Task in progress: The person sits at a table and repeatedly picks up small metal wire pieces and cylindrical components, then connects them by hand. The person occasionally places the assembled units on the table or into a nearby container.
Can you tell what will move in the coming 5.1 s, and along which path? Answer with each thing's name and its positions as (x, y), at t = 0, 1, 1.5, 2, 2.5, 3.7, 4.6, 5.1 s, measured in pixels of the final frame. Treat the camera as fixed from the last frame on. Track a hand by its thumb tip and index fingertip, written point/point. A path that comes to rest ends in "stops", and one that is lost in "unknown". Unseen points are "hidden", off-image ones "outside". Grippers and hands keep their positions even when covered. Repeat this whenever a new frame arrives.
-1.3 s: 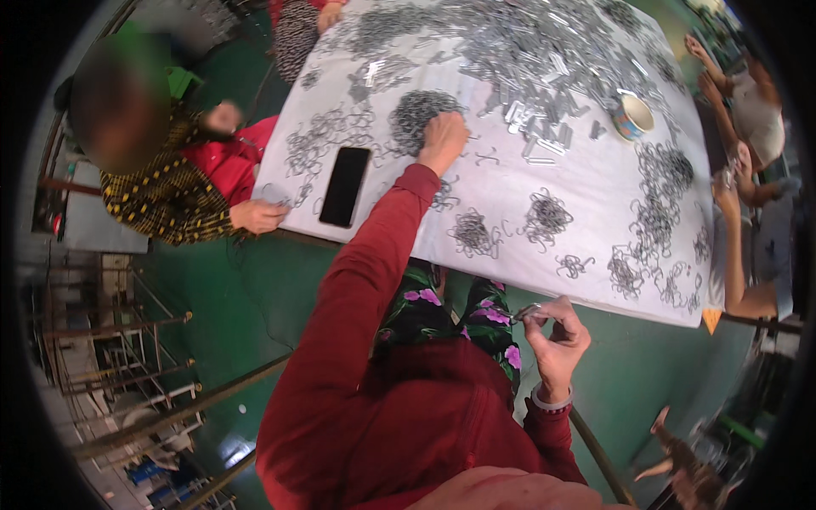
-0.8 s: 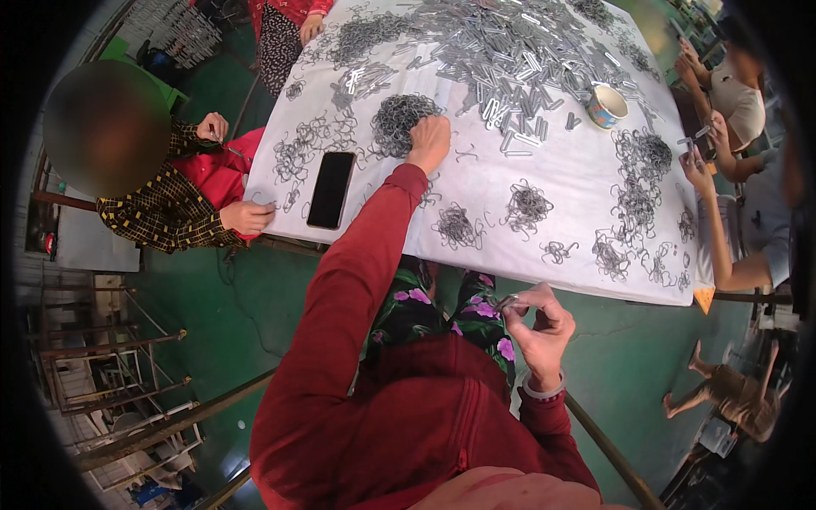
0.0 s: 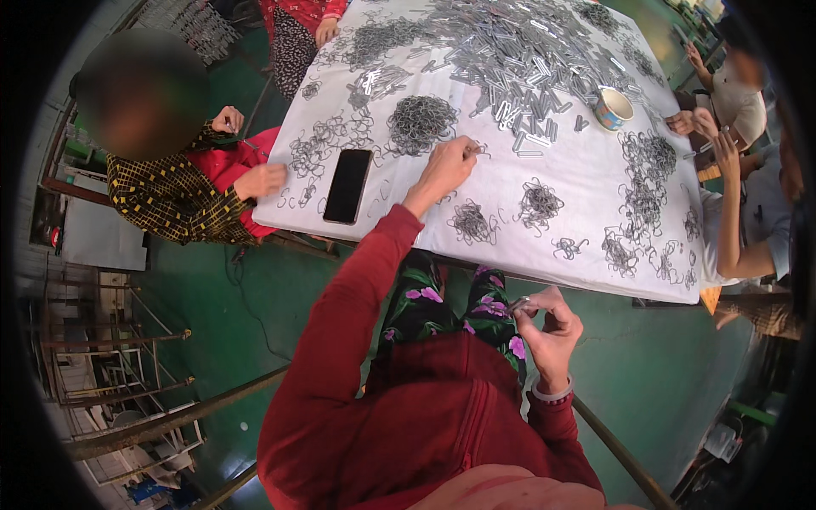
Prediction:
bunch of assembled metal hooks and clips: (519, 306) (514, 290) (511, 305) (501, 294) (516, 273) (523, 274) (504, 271) (496, 279)
small wire hook: (477, 148) (509, 289) hidden hidden hidden hidden hidden hidden
oblong silver metal piece: (529, 153) (529, 153) (525, 151) (532, 167) (527, 262) hidden hidden hidden
left hand: (473, 155)/(472, 150) (510, 291)/(509, 284) (508, 308)/(506, 304) (504, 297)/(503, 292) (506, 287)/(503, 278) (383, 149)/(376, 144) (494, 280)/(495, 270) (494, 286)/(489, 279)
right hand: (518, 314)/(525, 305) (512, 300)/(519, 286) (533, 158)/(523, 145) (535, 177)/(536, 172) (524, 267)/(534, 256) (522, 280)/(533, 268) (505, 281)/(512, 266) (542, 242)/(543, 225)

